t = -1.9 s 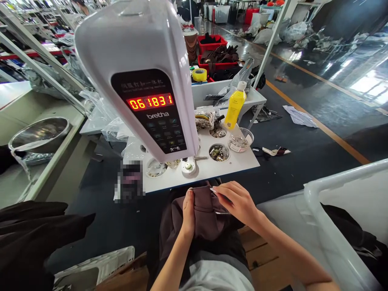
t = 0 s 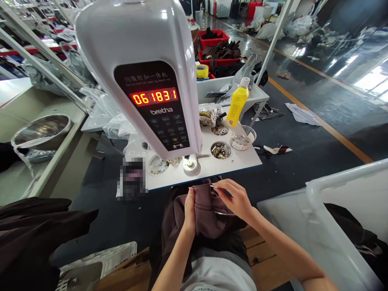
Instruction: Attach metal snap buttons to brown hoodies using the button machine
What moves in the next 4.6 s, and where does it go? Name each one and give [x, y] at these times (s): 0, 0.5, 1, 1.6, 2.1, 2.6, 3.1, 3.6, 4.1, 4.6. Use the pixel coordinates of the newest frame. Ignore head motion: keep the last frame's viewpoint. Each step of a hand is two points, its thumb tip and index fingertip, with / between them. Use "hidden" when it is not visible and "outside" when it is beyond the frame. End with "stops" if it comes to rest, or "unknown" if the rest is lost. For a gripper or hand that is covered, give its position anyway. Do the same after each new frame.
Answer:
brown hoodie: [202, 217] [205, 219] [200, 220] [194, 217] [192, 202] [194, 196] [195, 198] [196, 199] [196, 199] [197, 203]
small white marking pen: [214, 187] [244, 159] hidden hidden hidden hidden hidden hidden hidden hidden
left hand: [191, 188]/[201, 187] [193, 189]/[202, 188] [197, 196]/[203, 192] [181, 189]/[185, 184] [183, 170]/[182, 178] [183, 163]/[182, 172] [182, 163]/[179, 170] [183, 163]/[185, 167] stops
right hand: [219, 192]/[213, 188] [245, 159]/[244, 157] [216, 197]/[204, 191] [207, 187]/[205, 186] [196, 167]/[196, 166] [193, 160]/[195, 163] [195, 160]/[195, 161] [194, 159]/[192, 165] [194, 159]/[193, 159] [194, 159]/[193, 160]

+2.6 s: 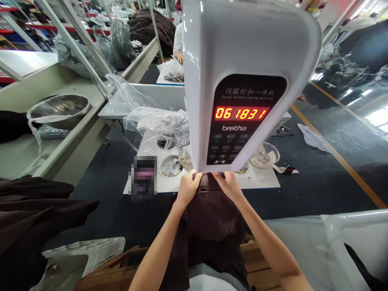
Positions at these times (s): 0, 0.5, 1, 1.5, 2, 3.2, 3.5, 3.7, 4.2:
brown hoodie: [209, 212] [208, 212] [209, 213] [208, 213] [209, 217] [213, 255] [224, 256] [223, 256] [205, 234]
left hand: [201, 172]/[199, 182] [198, 171]/[194, 178] [200, 171]/[200, 175] [200, 171]/[200, 174] [201, 171]/[200, 175] [194, 222]/[199, 222] [198, 240]/[200, 248] [198, 238]/[201, 246] [173, 247]/[159, 222]
right hand: [213, 171]/[214, 174] [214, 170]/[212, 171] [212, 170]/[208, 175] [212, 169]/[210, 168] [213, 169]/[211, 169] [235, 217]/[234, 216] [264, 244]/[256, 255] [265, 245]/[258, 256] [260, 237]/[258, 235]

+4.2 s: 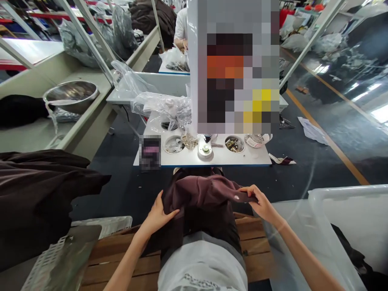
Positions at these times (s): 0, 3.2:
brown hoodie: [203, 198] [235, 208]
left hand: [176, 209]/[164, 191] [207, 239]/[198, 209]
right hand: [250, 199]/[247, 196] [249, 158]/[235, 163]

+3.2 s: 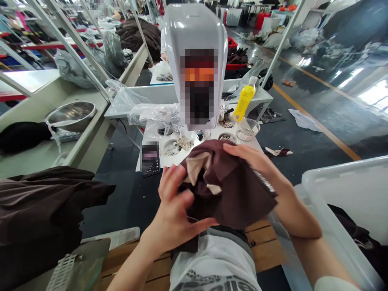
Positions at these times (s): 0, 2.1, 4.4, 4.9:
brown hoodie: [224, 184] [215, 209] [212, 206] [213, 202]
right hand: [228, 141]/[220, 148] [219, 188]/[216, 178] [228, 184]/[224, 188] [217, 185]/[218, 187]

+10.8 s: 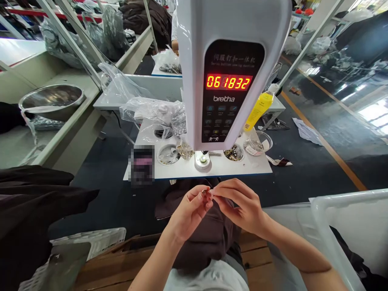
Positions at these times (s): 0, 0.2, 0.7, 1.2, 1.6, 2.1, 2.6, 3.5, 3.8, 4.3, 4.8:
brown hoodie: [205, 233] [205, 233] [205, 233] [205, 233] [205, 233] [205, 233] [203, 223] stops
metal snap button: [210, 192] [209, 191] [214, 193] [214, 197] [216, 199] [214, 197] [210, 163] [203, 158] stops
left hand: [203, 194]/[207, 189] [205, 192]/[210, 189] [212, 196]/[215, 186] [213, 200]/[210, 190] [215, 202]/[212, 193] [217, 203]/[211, 193] [211, 192]/[214, 192] [208, 193]/[212, 193] [208, 192]/[212, 193] [186, 211]/[187, 200] [190, 231]/[196, 216]
right hand: [219, 199]/[211, 194] [218, 195]/[212, 193] [220, 196]/[216, 195] [225, 199]/[218, 194] [225, 200]/[218, 196] [223, 198]/[216, 196] [213, 163]/[210, 164] [205, 158]/[203, 158] [205, 158]/[203, 158] [212, 186]/[210, 187] [213, 222]/[206, 215]

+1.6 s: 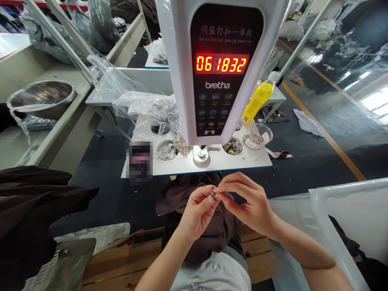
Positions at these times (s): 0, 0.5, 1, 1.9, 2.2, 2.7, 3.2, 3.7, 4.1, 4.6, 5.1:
brown hoodie: [206, 230] [206, 230] [203, 217] [204, 215] [204, 215] [202, 215] [201, 215] [204, 219] [213, 229] [213, 222] [216, 228]
metal snap button: [214, 195] [212, 193] [208, 158] [202, 153] stops
left hand: [213, 198]/[210, 188] [215, 198]/[209, 189] [211, 187]/[214, 187] [208, 188]/[212, 188] [207, 187]/[212, 188] [186, 206]/[187, 195] [190, 225]/[196, 211] [190, 205]/[189, 211] [200, 203]/[196, 210] [205, 199]/[200, 203] [215, 246]/[211, 236]
right hand: [223, 195]/[215, 192] [221, 194]/[213, 192] [211, 158]/[209, 159] [203, 153]/[201, 153] [204, 153]/[201, 153] [212, 181]/[209, 182] [213, 216]/[206, 209] [211, 223]/[204, 204] [236, 200]/[231, 202] [225, 193]/[218, 191] [239, 235]/[241, 248]

